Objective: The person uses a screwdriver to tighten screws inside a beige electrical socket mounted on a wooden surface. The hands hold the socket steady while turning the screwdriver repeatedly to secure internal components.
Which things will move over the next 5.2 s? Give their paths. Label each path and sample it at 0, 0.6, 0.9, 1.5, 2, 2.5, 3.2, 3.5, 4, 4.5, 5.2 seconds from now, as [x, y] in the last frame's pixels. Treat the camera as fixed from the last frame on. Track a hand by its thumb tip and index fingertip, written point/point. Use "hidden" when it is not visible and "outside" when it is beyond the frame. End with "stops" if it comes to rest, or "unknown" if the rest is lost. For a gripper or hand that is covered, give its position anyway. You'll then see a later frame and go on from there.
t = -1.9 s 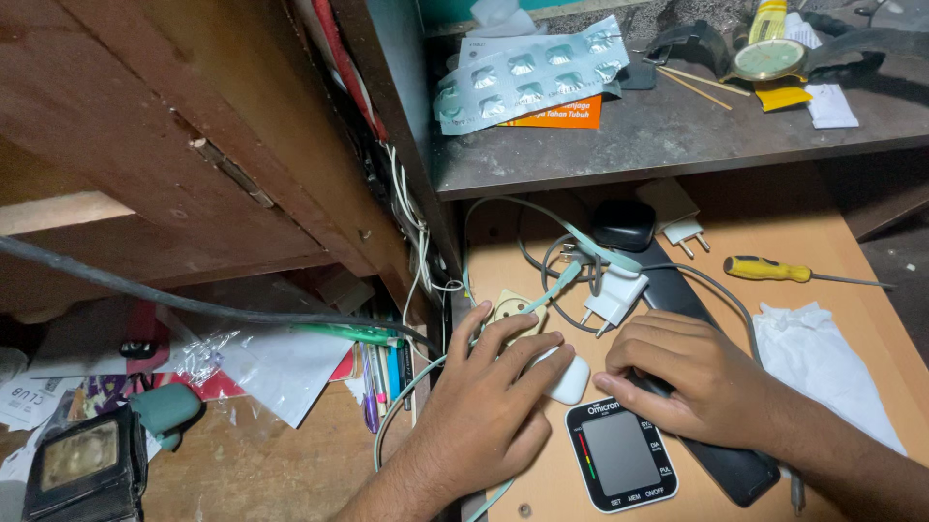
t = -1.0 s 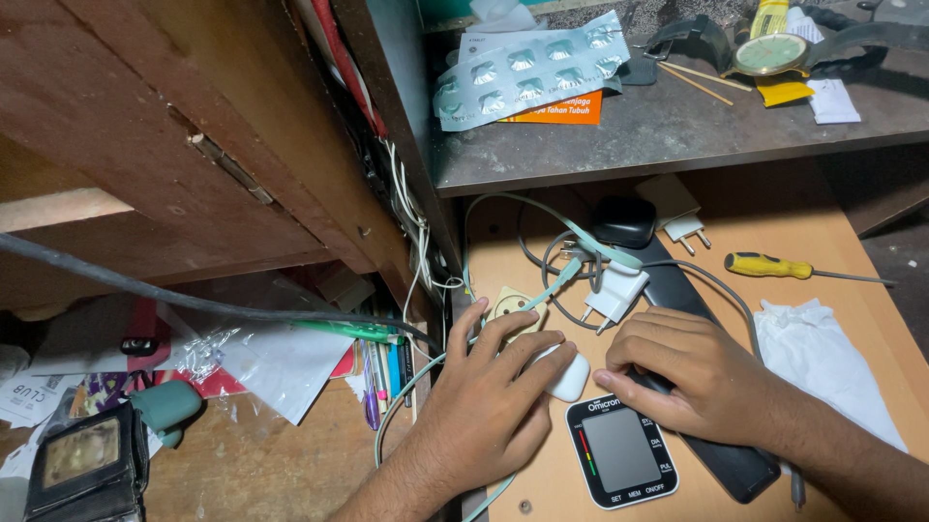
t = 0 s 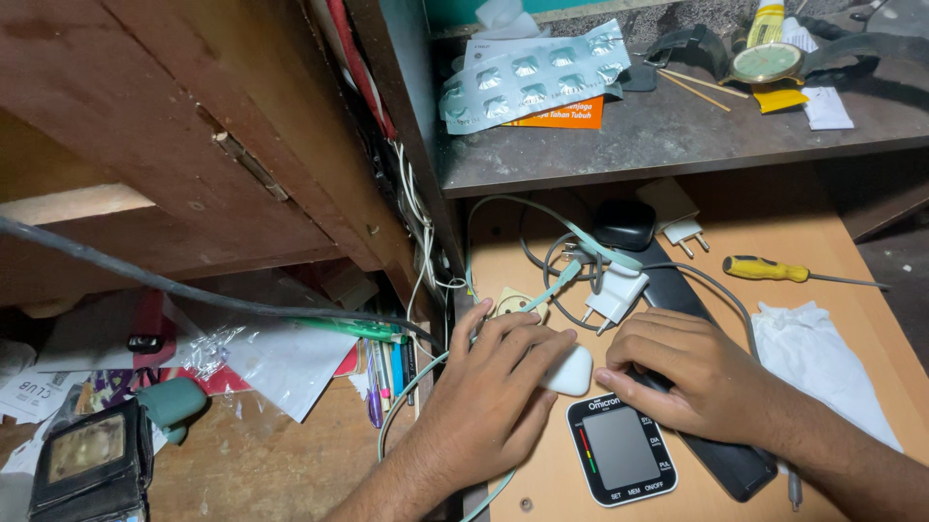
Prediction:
white earbud case: [568, 371] [577, 372] [576, 371] [584, 367] stops
black blood pressure monitor: [620, 449] [620, 449] [620, 449] [620, 449] [620, 449] [632, 451] [591, 403] [597, 407] [597, 455] [586, 455] [586, 455]
left hand: [549, 395]/[568, 337] [561, 408]/[568, 341] [565, 409]/[568, 339] [519, 379]/[521, 342] [559, 471]/[576, 422] [591, 440]/[590, 428] [599, 475]/[556, 368] [596, 484]/[561, 370] [559, 482]/[539, 389] [549, 404]/[538, 382] [556, 413]/[539, 388]
right hand: [602, 380]/[622, 372] [594, 405]/[592, 344] [592, 396]/[586, 350] [595, 362]/[591, 338] [616, 367]/[600, 347] [631, 367]/[608, 348] [646, 376]/[610, 325] [620, 486]/[596, 344] [617, 493]/[578, 398] [606, 482]/[560, 404] [603, 441]/[597, 366]

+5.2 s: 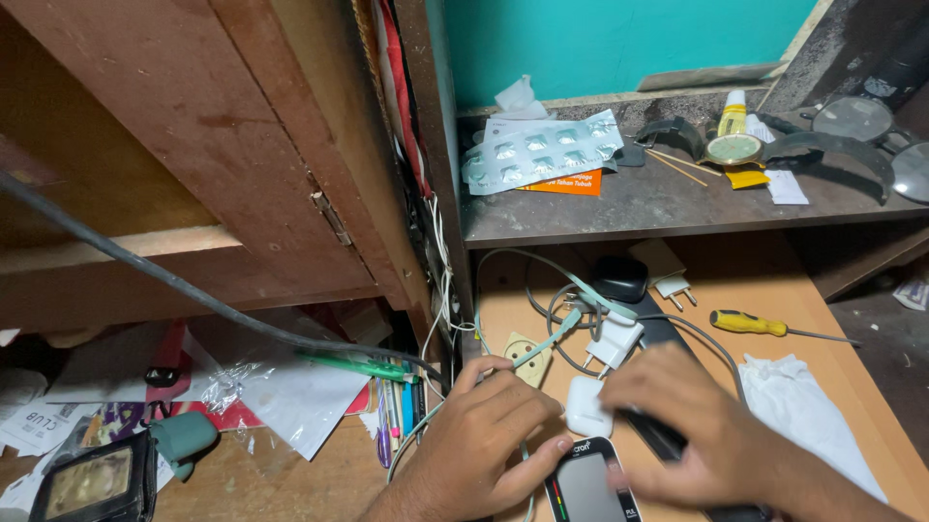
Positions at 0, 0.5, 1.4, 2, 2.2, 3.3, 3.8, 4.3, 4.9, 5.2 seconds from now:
white USB charger: [614, 341] [617, 340] [652, 351] [590, 416] [576, 406] [553, 399] [549, 404] [530, 417] [523, 403] [524, 403]
mint green USB cable: [560, 271] [560, 271] [560, 271] [560, 271] [567, 276] [568, 287] [577, 281] [569, 286] [579, 280] [577, 288]
left hand: [570, 445]/[554, 423] [574, 449]/[555, 426] [567, 424]/[559, 388] [586, 445]/[583, 396] [575, 429]/[569, 385] [560, 423]/[550, 372] [565, 427]/[550, 377] [572, 443]/[537, 393] [531, 437]/[532, 371] [542, 422]/[528, 366]
right hand: [610, 475]/[604, 404] [611, 358]/[642, 311] [647, 375]/[670, 335] [650, 398]/[671, 357] [644, 350]/[650, 313] [670, 385]/[659, 356] [657, 376]/[641, 386] [652, 391]/[645, 361] [629, 398]/[627, 380] [618, 411]/[614, 393]

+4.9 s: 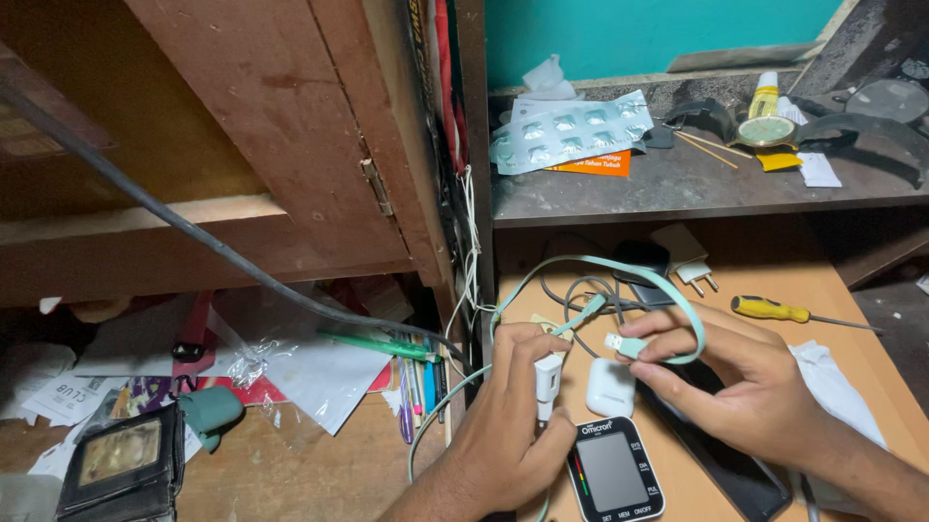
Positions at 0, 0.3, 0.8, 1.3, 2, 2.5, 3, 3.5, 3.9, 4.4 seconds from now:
white USB charger: [547, 380] [547, 378] [554, 374] [563, 383] [567, 369] [574, 376] [575, 377] [577, 387] [576, 385] [583, 374]
mint green USB cable: [602, 262] [598, 270] [601, 276] [601, 281] [600, 280] [599, 281] [597, 281] [599, 283] [599, 283] [612, 275]
left hand: [555, 413]/[558, 349] [568, 398]/[555, 343] [578, 392]/[567, 346] [557, 418]/[574, 352] [576, 402]/[581, 354] [585, 407]/[580, 358] [591, 412]/[584, 359] [590, 423]/[581, 369] [590, 419]/[583, 367] [586, 408]/[582, 359]
right hand: [653, 378]/[651, 360] [641, 390]/[638, 372] [634, 407]/[641, 387] [628, 408]/[630, 388] [638, 403]/[642, 386] [635, 399]/[642, 382] [635, 401]/[637, 382] [635, 407]/[636, 394] [635, 406]/[633, 390] [647, 389]/[645, 374]

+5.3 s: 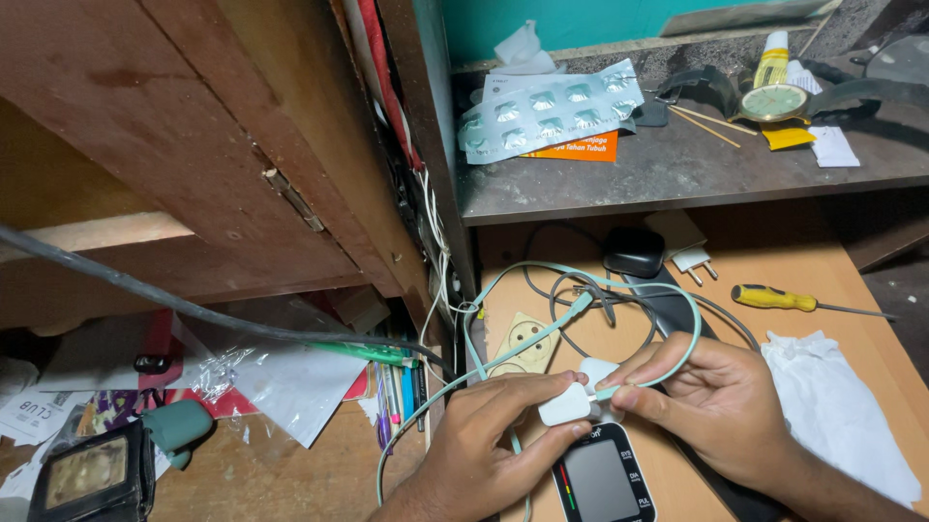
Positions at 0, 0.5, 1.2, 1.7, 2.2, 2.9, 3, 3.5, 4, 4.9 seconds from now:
white USB charger: [565, 406] [566, 410] [568, 405] [608, 316] [627, 290] [619, 338] stops
mint green USB cable: [599, 280] [597, 286] [600, 282] [620, 245] [619, 240] [553, 274] stops
yellow-handled screwdriver: [791, 300] [791, 300] [791, 300] [791, 300] [791, 300] [765, 290] [774, 277] [769, 318] [613, 281] [596, 278]
beige electrical socket: [524, 352] [524, 352] [524, 352] [524, 352] [513, 379] [513, 371] [513, 372] [510, 373] [507, 375] [511, 366]
left hand: [584, 435]/[568, 381] [585, 440]/[569, 386] [583, 435]/[570, 373] [547, 428]/[516, 309] [535, 434]/[485, 386] [530, 416]/[500, 316] [527, 415]/[498, 320] [525, 417]/[506, 314] [530, 419]/[508, 305] [540, 411]/[502, 301]
right hand: [634, 398]/[635, 386] [627, 406]/[633, 393] [610, 424]/[607, 382] [636, 336]/[642, 292] [652, 309]/[701, 263] [760, 304]/[769, 280] [770, 294]/[778, 267] [789, 338]/[796, 261] [612, 309]/[603, 255] [591, 312]/[586, 271]

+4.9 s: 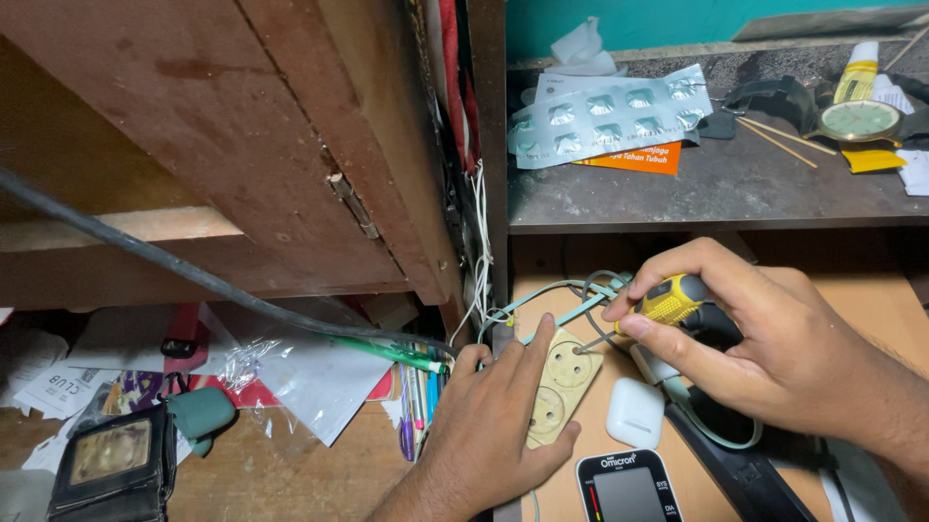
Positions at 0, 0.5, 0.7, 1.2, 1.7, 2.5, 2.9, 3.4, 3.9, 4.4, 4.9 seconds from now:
yellow-handled screwdriver: [660, 306] [638, 335] [649, 328] [645, 336] [656, 338] [642, 341] [645, 349] [643, 357] [650, 337] [657, 339] [650, 334]
left hand: [574, 432]/[542, 315] [588, 450]/[537, 325] [585, 445]/[535, 328] [586, 438]/[535, 325] [578, 434]/[533, 327] [576, 433]/[533, 328] [574, 435]/[532, 329] [571, 434]/[532, 329] [569, 429]/[529, 328] [574, 432]/[529, 330] [582, 439]/[532, 330]
right hand: [644, 338]/[640, 294] [625, 372]/[633, 320] [634, 359]/[640, 316] [616, 366]/[648, 337] [634, 349]/[646, 329] [648, 369]/[657, 338] [648, 375]/[672, 351] [640, 385]/[648, 362] [641, 354]/[659, 330] [642, 350]/[686, 340] [621, 328]/[663, 328]

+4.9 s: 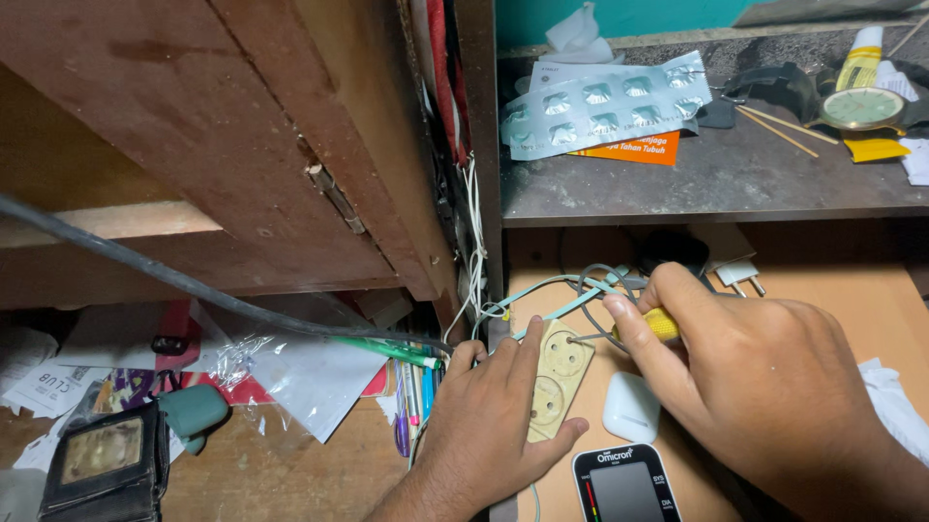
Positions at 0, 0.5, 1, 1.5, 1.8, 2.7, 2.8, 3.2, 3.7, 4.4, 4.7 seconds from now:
yellow-handled screwdriver: [652, 326] [648, 334] [648, 337] [603, 340] [618, 340] [650, 327] [649, 324] [635, 329] [640, 334] [623, 335] [628, 324]
right hand: [623, 320]/[666, 320] [616, 336]/[667, 340] [619, 337]/[640, 330] [625, 360]/[647, 346] [634, 361]/[646, 340] [658, 360]/[634, 313] [645, 353]/[635, 304] [633, 344]/[644, 315] [645, 360]/[645, 320] [651, 371]/[647, 340] [638, 314]/[648, 289]

